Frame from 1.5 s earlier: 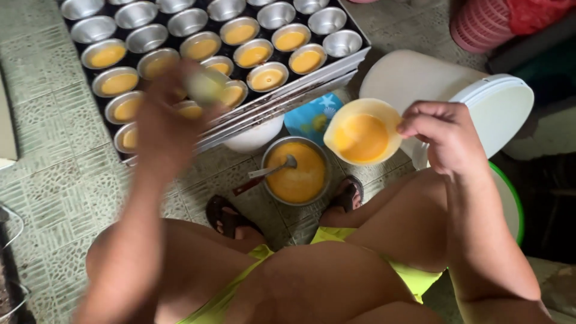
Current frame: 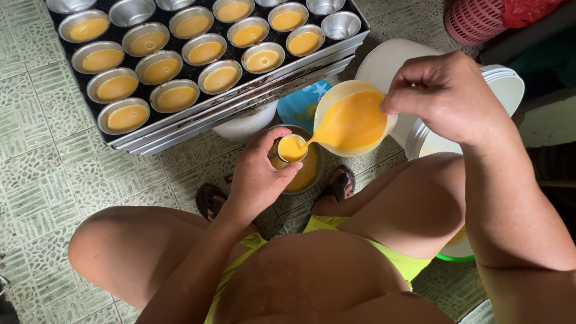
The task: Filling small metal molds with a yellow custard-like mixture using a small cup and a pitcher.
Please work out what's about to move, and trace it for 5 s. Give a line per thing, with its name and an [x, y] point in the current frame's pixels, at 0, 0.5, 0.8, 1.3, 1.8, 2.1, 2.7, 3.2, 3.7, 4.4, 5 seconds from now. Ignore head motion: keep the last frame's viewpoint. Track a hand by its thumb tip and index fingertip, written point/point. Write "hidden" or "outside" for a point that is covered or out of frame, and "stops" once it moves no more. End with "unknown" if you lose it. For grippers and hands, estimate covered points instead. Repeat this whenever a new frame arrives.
small metal measuring cup: [290, 150] [291, 148] [294, 146] [186, 42] [125, 12] [169, 42] [278, 116] [296, 141] [294, 144] [296, 141] [267, 60]
pale plastic pitcher: [353, 119] [352, 118] [365, 118] [379, 131] [376, 133] [375, 129] [358, 113] [355, 112] [359, 108] [359, 109] [375, 116]
left hand: [296, 166]/[288, 133] [297, 164]/[286, 130] [301, 162]/[289, 129] [202, 62]/[178, 25] [120, 30]/outside [115, 3]/outside [284, 134]/[276, 95] [301, 158]/[294, 124] [299, 162]/[291, 128] [301, 159]/[292, 123] [278, 81]/[265, 39]
right hand: [391, 104]/[391, 103] [391, 102]/[388, 103] [415, 100]/[404, 98] [425, 124]/[419, 125] [421, 124]/[414, 124] [420, 117]/[412, 120] [401, 99]/[396, 104] [391, 97]/[394, 94] [399, 90]/[400, 87] [403, 86]/[398, 90] [422, 106]/[417, 108]

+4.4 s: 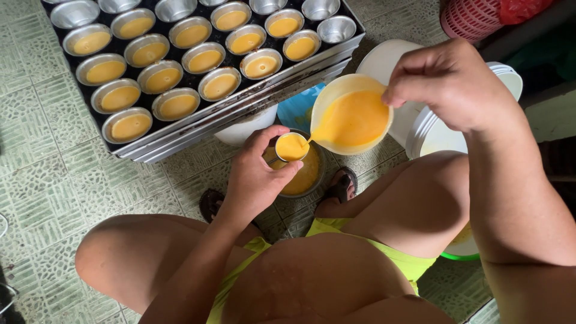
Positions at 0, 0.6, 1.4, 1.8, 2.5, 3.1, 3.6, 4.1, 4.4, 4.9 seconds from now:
small metal measuring cup: [291, 148] [258, 71] [195, 25] outside [297, 141] [291, 147] [292, 147] [295, 139] [286, 89] outside
pale plastic pitcher: [352, 114] [370, 120] [371, 128] [364, 117] [349, 114] [354, 109] [353, 113] [358, 109] [366, 122] [364, 130]
left hand: [296, 166]/[286, 131] [269, 91]/[256, 50] [149, 12]/outside [178, 21]/outside [301, 157]/[294, 124] [297, 163]/[287, 131] [298, 163]/[287, 130] [302, 156]/[291, 124] [296, 109]/[287, 71] [246, 13]/outside
right hand: [394, 91]/[389, 95] [415, 108]/[410, 111] [416, 117]/[408, 118] [412, 106]/[404, 108] [379, 99]/[383, 93] [392, 90]/[394, 86] [389, 94]/[389, 94] [402, 89]/[398, 92] [411, 109]/[406, 113] [408, 120]/[401, 125]

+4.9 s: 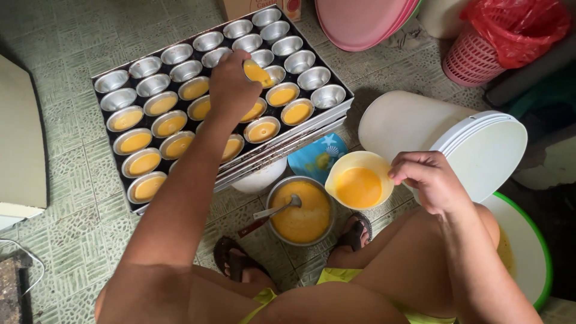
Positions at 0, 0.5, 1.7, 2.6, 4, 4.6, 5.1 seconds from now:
small metal measuring cup: [255, 71] hidden [282, 207] [286, 204] hidden [289, 163] [283, 208]
pale plastic pitcher: [360, 181] [356, 179] [333, 176] [334, 176] [350, 184] [342, 177] [326, 186]
left hand: [252, 84]/[250, 59] [258, 80]/[273, 62] [289, 220]/[279, 193] [293, 218]/[281, 190] [319, 95]/[337, 84] [298, 176]/[290, 143] [290, 221]/[279, 193]
right hand: [401, 172]/[394, 177] [395, 170]/[389, 174] [359, 162]/[366, 158] [360, 163]/[365, 158] [388, 176]/[383, 181] [374, 175]/[377, 180] [343, 175]/[355, 169]

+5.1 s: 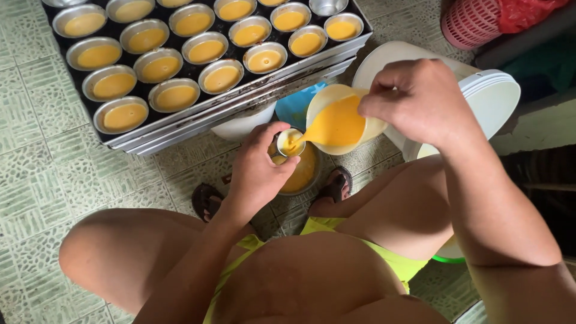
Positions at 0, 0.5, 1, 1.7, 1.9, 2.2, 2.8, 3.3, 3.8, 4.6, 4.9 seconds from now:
small metal measuring cup: [289, 144] [283, 150] [283, 148] [301, 115] [309, 56] outside [303, 39] [297, 84] [282, 147] stops
pale plastic pitcher: [341, 120] [343, 119] [341, 117] [363, 116] [363, 121] [360, 128] [359, 125] [351, 118] [327, 124] [334, 118] [334, 118]
left hand: [295, 159]/[287, 127] [288, 164]/[280, 135] [288, 162]/[279, 132] [318, 135]/[298, 96] [330, 77]/[311, 42] [316, 8]/outside outside [307, 101]/[297, 59] [291, 161]/[281, 128] [284, 163]/[275, 134] [287, 162]/[277, 132]
right hand: [363, 106]/[375, 102] [372, 102]/[379, 96] [370, 102]/[377, 94] [401, 107]/[400, 112] [398, 117]/[397, 123] [400, 122]/[393, 126] [399, 118]/[393, 126] [386, 116]/[388, 122] [347, 113]/[361, 117] [357, 105]/[368, 98] [359, 104]/[369, 97]

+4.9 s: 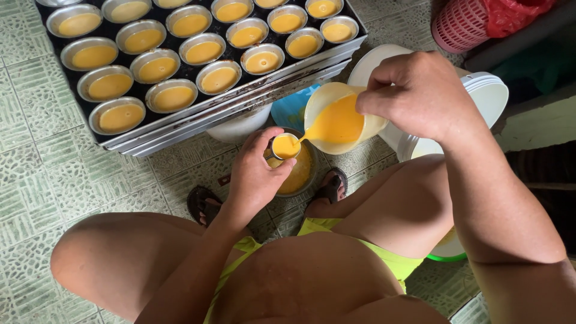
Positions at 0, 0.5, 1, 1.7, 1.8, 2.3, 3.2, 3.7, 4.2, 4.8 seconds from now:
small metal measuring cup: [284, 148] [293, 140] [314, 42] [311, 9] [310, 5] outside [277, 154] [277, 154] [278, 151] [290, 122]
pale plastic pitcher: [339, 118] [348, 113] [362, 118] [353, 130] [353, 130] [356, 119] [325, 127] [329, 121] [329, 122] [354, 117]
left hand: [291, 162]/[281, 132] [302, 157]/[288, 124] [334, 63]/[313, 30] outside outside [315, 7]/outside [284, 167]/[274, 138] [283, 167]/[272, 138] [284, 165]/[272, 135] [308, 140]/[287, 104]
right hand: [364, 104]/[374, 98] [375, 102]/[381, 103] [393, 112]/[392, 118] [388, 125]/[380, 131] [388, 125]/[380, 131] [392, 112]/[385, 118] [343, 112]/[353, 103] [349, 107]/[358, 96] [349, 108]/[358, 97] [389, 106]/[388, 112]

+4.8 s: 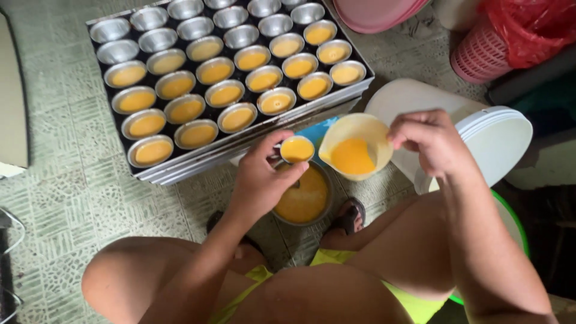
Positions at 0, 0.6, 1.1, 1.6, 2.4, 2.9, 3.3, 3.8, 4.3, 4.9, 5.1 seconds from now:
small metal measuring cup: [295, 151] [227, 31] [249, 62] [278, 103] [293, 182] [293, 181] [294, 180] [302, 174] [274, 42] hidden hidden
pale plastic pitcher: [356, 147] [360, 162] [360, 162] [359, 150] [339, 155] [339, 154] [339, 155] [357, 151] [362, 162] stops
left hand: [311, 168]/[293, 134] [234, 42]/[221, 18] [224, 33]/[238, 18] [285, 121]/[276, 84] [299, 194]/[290, 167] [299, 193]/[289, 166] [300, 192]/[290, 164] [308, 189]/[297, 158] [286, 57]/[269, 26] [258, 16]/outside [272, 11]/outside
right hand: [390, 137]/[389, 143] [396, 156]/[390, 163] [396, 155]/[390, 160] [390, 143]/[391, 142] [357, 143]/[367, 132] [360, 142]/[370, 130] [359, 144]/[367, 131] [392, 135]/[389, 143] [393, 155]/[390, 160] stops

